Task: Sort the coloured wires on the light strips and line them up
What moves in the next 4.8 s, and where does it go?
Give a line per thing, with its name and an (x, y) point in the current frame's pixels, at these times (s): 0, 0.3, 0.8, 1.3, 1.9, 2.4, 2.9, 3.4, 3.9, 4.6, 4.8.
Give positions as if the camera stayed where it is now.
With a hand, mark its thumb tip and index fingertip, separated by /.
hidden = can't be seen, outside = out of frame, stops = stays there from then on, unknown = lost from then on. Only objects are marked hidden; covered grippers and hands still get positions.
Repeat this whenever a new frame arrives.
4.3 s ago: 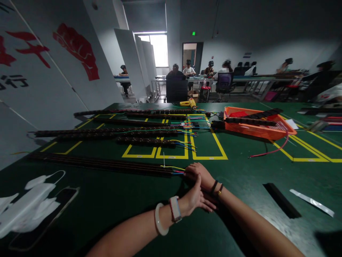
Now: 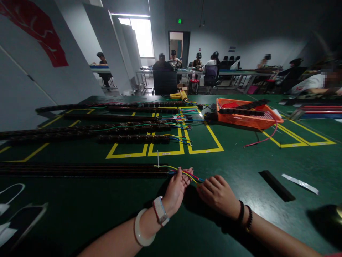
yellow-green wire: (177, 170) (180, 162) (178, 159) (178, 163) (178, 163) (178, 163) (178, 163) (178, 163) (178, 163) (171, 167) (171, 167)
red wire: (189, 173) (190, 174) (188, 174) (189, 171) (184, 167) (184, 169) (184, 170) (184, 170) (184, 170) (176, 173) (176, 173)
blue wire with ring terminal: (197, 180) (201, 180) (201, 181) (194, 177) (202, 186) (201, 185) (196, 179) (196, 179) (187, 173) (186, 173) (196, 171)
left hand: (181, 168)/(189, 170) (182, 169)/(187, 170) (181, 169)/(187, 171) (181, 169)/(187, 170) (182, 169)/(188, 173) (181, 169)/(188, 172) (182, 169)/(190, 172) (193, 174)/(200, 187) (193, 174)/(199, 187) (185, 172)/(190, 172) (180, 169)/(183, 169)
right hand: (200, 189)/(201, 189) (201, 162)/(204, 161) (193, 155)/(196, 154) (193, 181)/(199, 176) (189, 164)/(195, 165) (195, 169)/(201, 169) (201, 183)/(210, 189) (199, 181)/(209, 185) (187, 173)/(184, 160) (183, 173)/(186, 173) (184, 175)/(184, 175)

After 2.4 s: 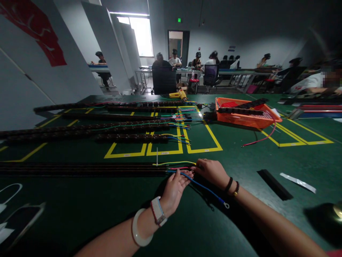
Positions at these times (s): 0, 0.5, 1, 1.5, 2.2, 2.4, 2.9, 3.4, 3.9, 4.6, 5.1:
yellow-green wire: (176, 162) (176, 162) (176, 162) (176, 162) (169, 167) (169, 167) (176, 170) (177, 170) (176, 160) stops
red wire: (182, 168) (181, 169) (181, 169) (181, 169) (173, 172) (173, 172) (184, 173) (184, 174) (187, 173) (185, 171) (187, 170)
blue wire with ring terminal: (199, 184) (194, 179) (194, 178) (185, 172) (184, 172) (194, 170) (193, 174) (195, 178) (194, 178) (199, 180) (194, 176)
left hand: (179, 168)/(186, 172) (180, 168)/(189, 172) (191, 173)/(198, 186) (191, 173)/(198, 186) (183, 171)/(188, 171) (178, 168)/(181, 169) (178, 166)/(187, 170) stops
right hand: (194, 168)/(200, 168) (199, 182)/(208, 188) (198, 180)/(208, 184) (185, 172)/(182, 160) (182, 172)/(185, 172) (182, 174)/(182, 174) (194, 175)/(196, 174) (194, 180)/(199, 181) (194, 155)/(199, 157) (191, 161)/(195, 157) (193, 172)/(200, 176)

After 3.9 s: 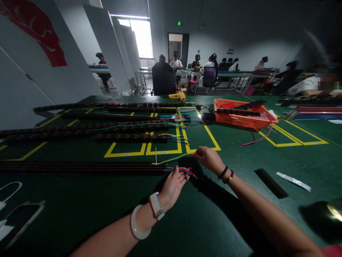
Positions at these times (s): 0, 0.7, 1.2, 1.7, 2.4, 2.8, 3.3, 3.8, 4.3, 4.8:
blue wire with ring terminal: (192, 176) (197, 177) (192, 173) (200, 181) (197, 181) (196, 173) (197, 177) stops
left hand: (178, 166)/(185, 168) (178, 165)/(185, 168) (179, 166)/(185, 168) (179, 166)/(186, 170) (179, 167)/(186, 171) (189, 171)/(198, 185) (193, 175)/(199, 188) (193, 175)/(199, 188) stops
right hand: (193, 154)/(198, 156) (190, 160)/(194, 157) (191, 170)/(198, 174) (190, 166)/(196, 168) (198, 185)/(204, 187) (203, 179)/(201, 178) (202, 182)/(199, 182) (204, 162)/(204, 164) (214, 151)/(213, 157) (180, 171)/(177, 162)

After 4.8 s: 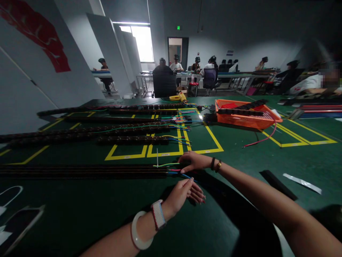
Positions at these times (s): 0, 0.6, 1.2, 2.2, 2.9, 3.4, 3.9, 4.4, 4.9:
yellow-green wire: (171, 164) (171, 166) (168, 166) (176, 169) (174, 160) (176, 161) stops
red wire: (176, 170) (176, 170) (173, 171) (185, 172) (184, 171) (184, 171) (185, 171) (182, 169) (183, 169)
blue wire with ring terminal: (192, 179) (191, 175) (195, 171) (192, 172) (186, 169) (187, 169) (184, 168) (183, 170) (193, 179)
left hand: (194, 175)/(201, 191) (184, 168)/(197, 181) (179, 170)/(182, 169) (178, 168)/(187, 170) (180, 170)/(186, 172) (180, 169)/(185, 170) (179, 167)/(186, 170) (180, 169)/(185, 172) (180, 169)/(186, 174)
right hand: (182, 173)/(179, 164) (184, 173)/(187, 173) (182, 176)/(183, 177) (197, 184)/(201, 187) (191, 158)/(196, 161) (195, 159)/(194, 157) (196, 170)/(203, 177) (194, 169)/(199, 176) (191, 170)/(198, 176)

